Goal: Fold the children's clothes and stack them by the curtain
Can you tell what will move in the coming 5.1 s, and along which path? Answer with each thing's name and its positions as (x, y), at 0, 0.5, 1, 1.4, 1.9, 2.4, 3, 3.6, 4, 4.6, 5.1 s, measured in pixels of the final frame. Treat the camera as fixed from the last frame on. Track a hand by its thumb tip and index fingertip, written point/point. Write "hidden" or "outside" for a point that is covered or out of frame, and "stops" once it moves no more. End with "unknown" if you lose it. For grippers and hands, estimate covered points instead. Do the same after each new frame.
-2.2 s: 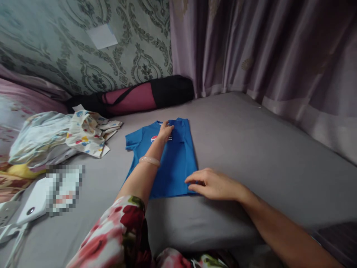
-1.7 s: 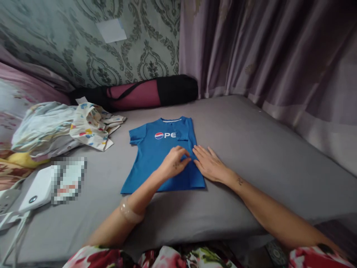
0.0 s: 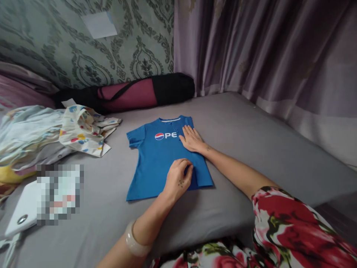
blue Pepsi children's T-shirt: (166, 156) (166, 156) (166, 156) (166, 156) (166, 156) (175, 156) (176, 156) (174, 157) stops
left hand: (191, 167)/(194, 167) (184, 164)/(188, 163) (178, 163)/(181, 158) (178, 161)/(181, 157) (174, 132)/(175, 131) (176, 124)/(172, 123) (177, 122)/(178, 119) (181, 126)/(183, 121) (184, 130)/(188, 125) (180, 142)/(182, 135) (162, 161)/(160, 151)
right hand: (180, 135)/(184, 128) (183, 151)/(185, 139) (184, 170)/(183, 155) (184, 168)/(181, 157) (194, 124)/(190, 123) (189, 126)/(188, 122) (190, 126)/(187, 121) (191, 126)/(187, 121) (193, 125)/(189, 118) (183, 127)/(185, 121) (181, 128)/(183, 122)

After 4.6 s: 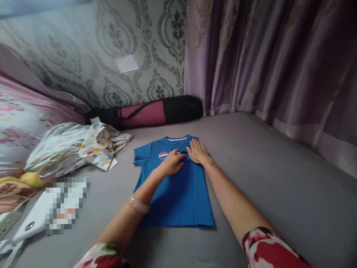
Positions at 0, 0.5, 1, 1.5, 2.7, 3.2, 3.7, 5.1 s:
blue Pepsi children's T-shirt: (173, 179) (173, 179) (173, 179) (173, 179) (163, 181) (165, 180) (165, 181) (171, 179)
left hand: (182, 163)/(185, 156) (161, 183)/(160, 171) (159, 184)/(158, 173) (157, 186)/(155, 175) (139, 183)/(137, 182) (140, 183)/(139, 184) (139, 190)/(141, 189) (152, 190)/(157, 188)
right hand: (187, 147)/(190, 140) (185, 148)/(188, 141) (182, 143)/(189, 136) (171, 145)/(177, 138) (139, 146)/(143, 146) (136, 154)/(138, 152) (154, 140)/(153, 141) (161, 141)/(162, 140)

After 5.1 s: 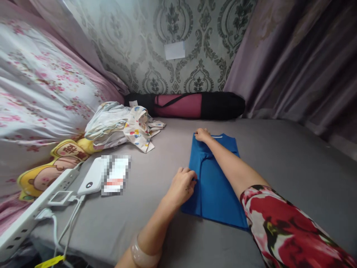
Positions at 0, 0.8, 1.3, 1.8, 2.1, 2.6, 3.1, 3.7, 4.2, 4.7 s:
left hand: (193, 182)/(198, 181) (195, 187)/(198, 172) (199, 185)/(198, 172) (206, 199)/(202, 173) (186, 166)/(190, 162) (176, 163)/(182, 159) (178, 162)/(181, 160) (181, 164)/(182, 161) (186, 155)/(187, 152) (194, 142)/(199, 139)
right hand: (196, 135)/(195, 135) (193, 131)/(191, 131) (198, 129)/(196, 128) (188, 142)/(191, 136) (191, 141)/(193, 134) (189, 151)/(193, 143) (177, 199)/(175, 177) (198, 221)/(184, 218) unknown

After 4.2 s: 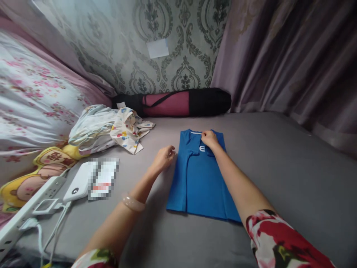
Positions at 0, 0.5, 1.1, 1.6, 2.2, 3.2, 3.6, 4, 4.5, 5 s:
left hand: (174, 153)/(176, 150) (183, 139)/(189, 136) (185, 140)/(188, 135) (182, 136)/(186, 135) (184, 136)/(186, 132) (169, 178)/(172, 168) (177, 205)/(181, 190) (179, 208)/(183, 193) (185, 216)/(187, 195) (184, 215)/(189, 195)

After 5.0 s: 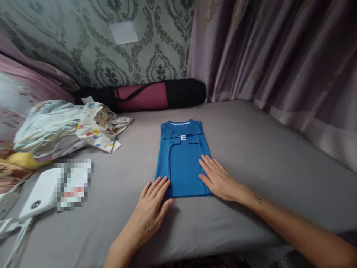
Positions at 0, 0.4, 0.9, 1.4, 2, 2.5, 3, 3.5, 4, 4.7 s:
blue Pepsi children's T-shirt: (184, 157) (184, 157) (184, 157) (184, 157) (184, 158) (184, 148) stops
left hand: (169, 199)/(172, 180) (174, 181)/(174, 165) (174, 190)/(173, 168) (166, 198)/(172, 188) (156, 190)/(169, 179) (162, 167)/(163, 171) (161, 163)/(159, 156) (177, 169)/(179, 157) (177, 169)/(182, 156) (162, 165)/(163, 152)
right hand: (200, 175)/(199, 160) (196, 179)/(192, 161) (201, 193)/(193, 173) (214, 195)/(201, 186) (218, 188)/(201, 172) (210, 166)/(206, 167) (211, 161)/(210, 155) (195, 177)/(184, 165) (196, 174)/(183, 162) (195, 168)/(183, 158)

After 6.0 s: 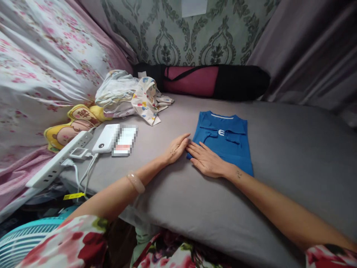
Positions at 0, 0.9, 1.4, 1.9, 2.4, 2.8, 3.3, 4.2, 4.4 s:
blue Pepsi children's T-shirt: (221, 142) (221, 142) (221, 142) (221, 142) (223, 138) (222, 140) (224, 152) (220, 153) (219, 151)
left hand: (187, 139)/(190, 135) (199, 161)/(204, 149) (204, 164)/(209, 152) (211, 167)/(215, 161) (213, 159)/(214, 157) (195, 155)/(206, 152) (187, 165)/(208, 164) (197, 136)/(199, 139) (198, 134)/(198, 134)
right hand: (190, 160)/(183, 148) (230, 166)/(229, 151) (232, 167)/(230, 152) (230, 171)/(229, 154) (243, 170)/(230, 157) (250, 170)/(231, 157) (264, 189)/(238, 174) (253, 148)/(249, 152) (250, 143)/(248, 146)

